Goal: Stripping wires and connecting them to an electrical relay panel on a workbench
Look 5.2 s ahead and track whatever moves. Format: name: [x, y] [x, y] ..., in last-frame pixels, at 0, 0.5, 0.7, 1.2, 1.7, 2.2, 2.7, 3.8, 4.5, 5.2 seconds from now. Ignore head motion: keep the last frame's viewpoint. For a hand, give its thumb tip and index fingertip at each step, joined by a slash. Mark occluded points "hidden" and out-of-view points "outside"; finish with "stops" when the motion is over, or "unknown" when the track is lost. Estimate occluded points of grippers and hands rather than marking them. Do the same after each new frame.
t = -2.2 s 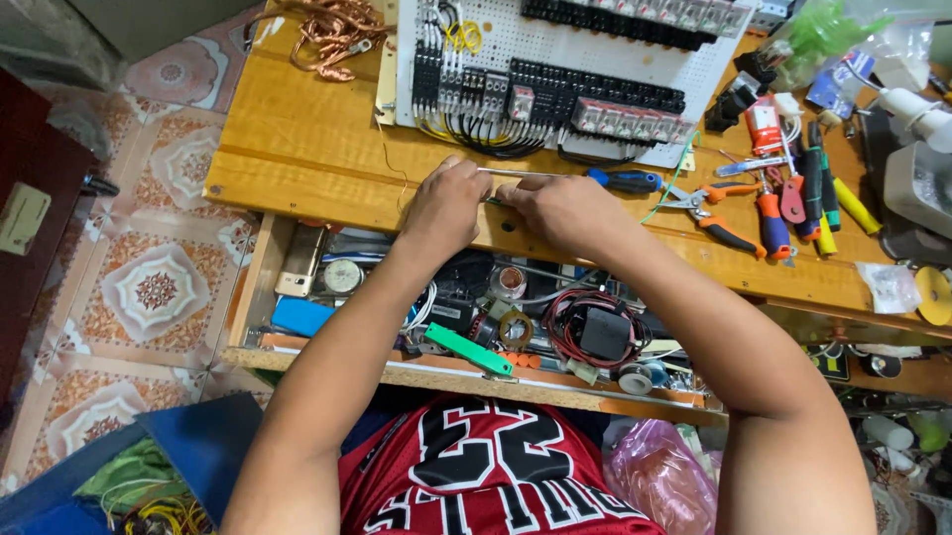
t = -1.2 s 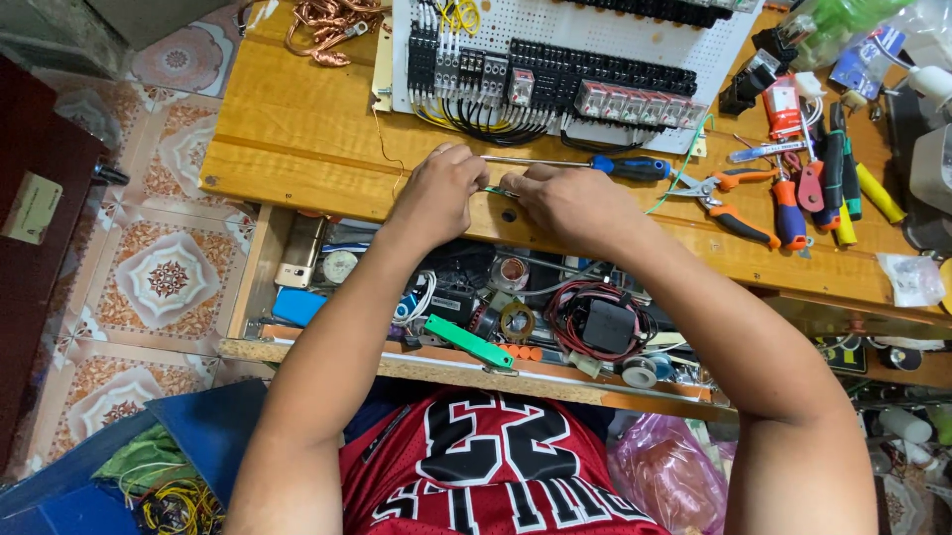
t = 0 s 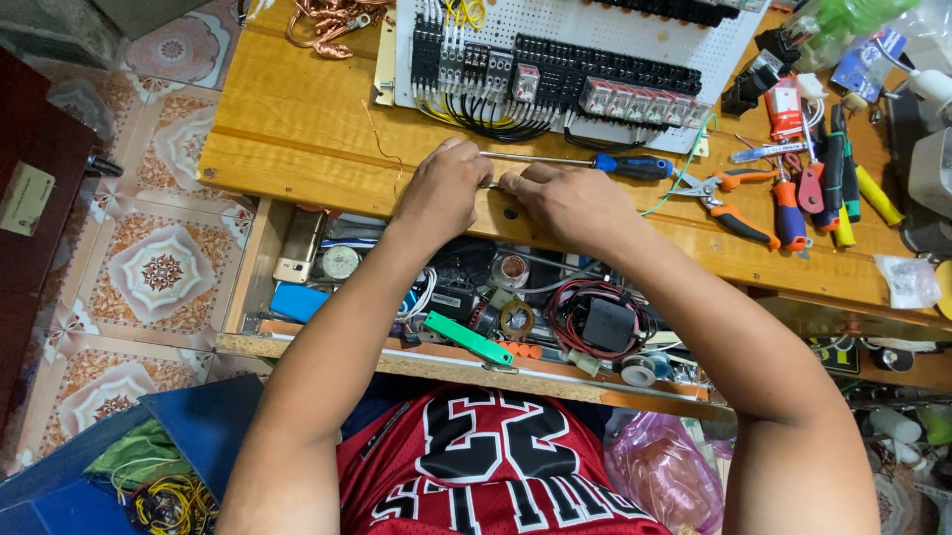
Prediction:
thin green wire: [649, 211] [646, 211] [649, 211] [654, 210] [656, 209] [658, 207] [666, 202] [665, 203] [669, 197] [527, 191]
right hand: [524, 204]/[508, 190] [515, 203]/[509, 190] [515, 201]/[508, 192] [523, 198]/[513, 188] [529, 202]/[515, 189] [531, 200]/[520, 194] [536, 202]/[520, 192] [548, 210]/[529, 192] [552, 209]/[540, 193] [563, 203]/[546, 192]

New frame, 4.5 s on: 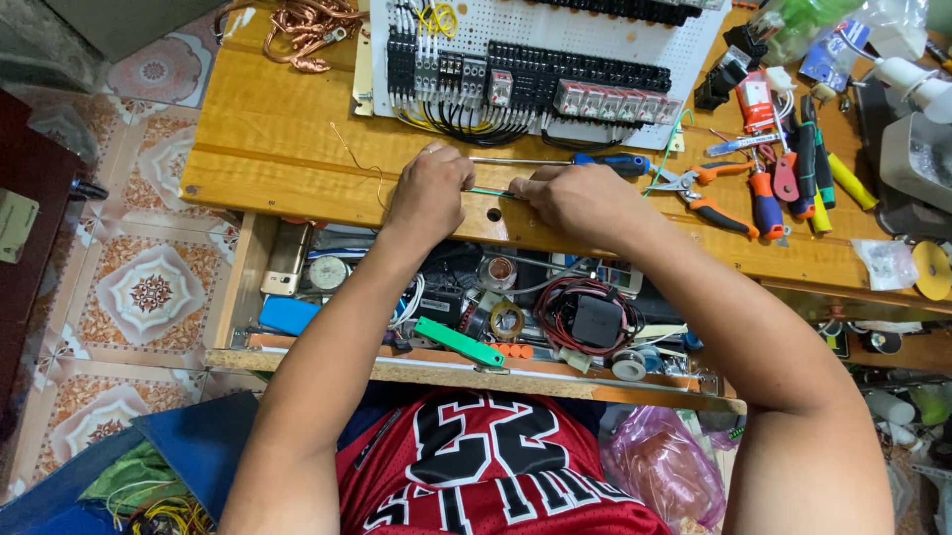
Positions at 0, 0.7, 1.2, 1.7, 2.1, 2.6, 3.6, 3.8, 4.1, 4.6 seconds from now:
thin green wire: [646, 193] [507, 194] [507, 194] [510, 193] [555, 208] [583, 220] [598, 194] stops
white utility knife: hidden hidden hidden hidden [552, 230] [547, 271] [538, 350] stops
left hand: [444, 199]/[462, 193] [444, 199]/[462, 194] [445, 198]/[462, 192] [445, 194]/[461, 191] [457, 178]/[467, 180] [480, 175]/[492, 181] [512, 198]/[508, 198] [513, 198]/[508, 198] [505, 191]/[503, 188] [508, 198]/[505, 195]
right hand: [532, 211]/[519, 195] [542, 204]/[525, 194] [548, 204]/[532, 196] [560, 207]/[537, 194] [554, 262]/[535, 244] [494, 335]/[484, 312] [518, 196]/[514, 197] [517, 200]/[514, 201] [508, 205]/[510, 191] [511, 197]/[505, 201]

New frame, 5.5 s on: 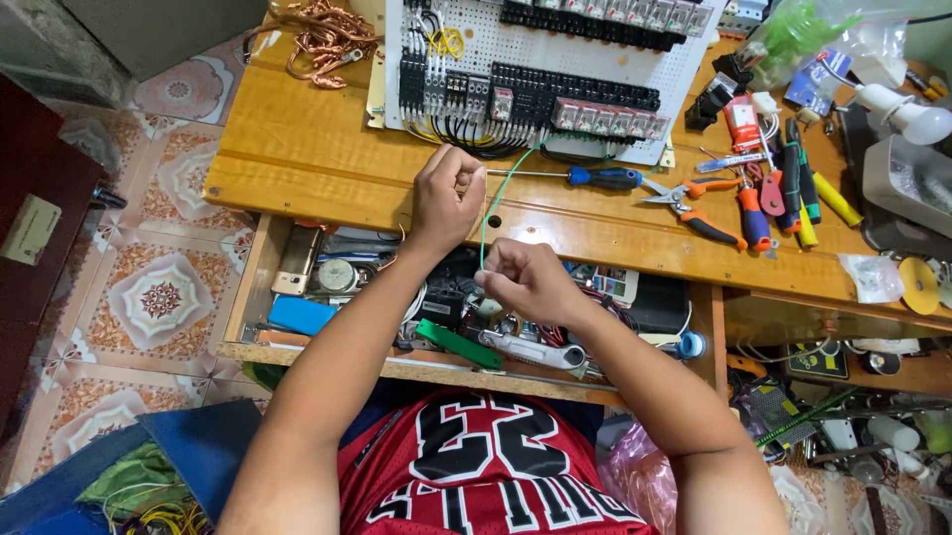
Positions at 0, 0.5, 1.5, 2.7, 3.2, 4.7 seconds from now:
thin green wire: [506, 178] [530, 170] [522, 174] [502, 205] [509, 202] [566, 190]
left hand: [480, 171]/[476, 174] [480, 171]/[475, 173] [498, 165]/[496, 166] [481, 174]/[483, 168] [497, 194]/[497, 185] [474, 196]/[472, 196]
right hand: [480, 278]/[487, 285] [480, 284]/[484, 283] [501, 220]/[500, 178] [519, 205]/[519, 213] [519, 205]/[518, 208] [624, 197]/[620, 172]

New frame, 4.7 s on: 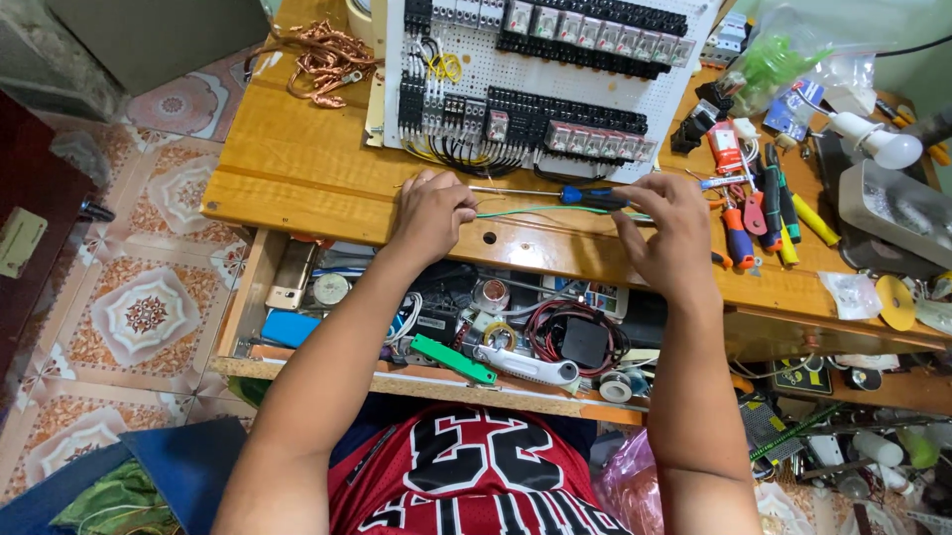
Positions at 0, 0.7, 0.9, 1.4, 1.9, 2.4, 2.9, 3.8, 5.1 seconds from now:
thin green wire: [562, 208] [588, 248] [585, 262] [570, 246] [569, 248] [543, 227] [488, 217] [480, 216] [475, 217]
white utility knife: [528, 367] [528, 367] [528, 367] [528, 367] [514, 359] [539, 261] [512, 232] [497, 232] hidden
right hand: [618, 215]/[615, 192] [488, 243]/[489, 225] [491, 244]/[491, 225] [526, 354]/[525, 331] [520, 380]/[508, 349] [538, 276]/[524, 247] [509, 236]/[503, 221] [503, 237]/[490, 220] [489, 220]/[481, 213]

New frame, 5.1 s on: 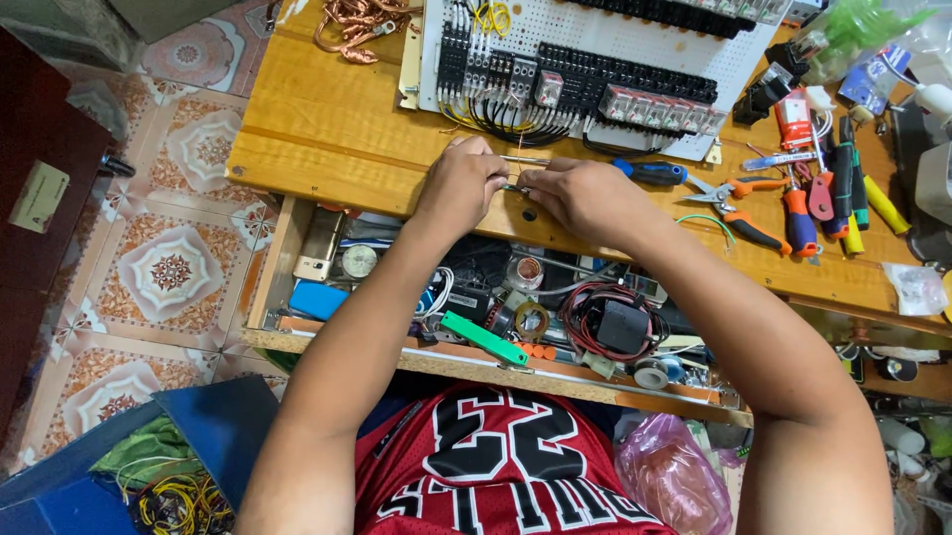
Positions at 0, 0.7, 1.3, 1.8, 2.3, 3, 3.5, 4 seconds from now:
thin green wire: [513, 189] [513, 187] [516, 186] [514, 188] [514, 188] [674, 217] [679, 218] [685, 220]

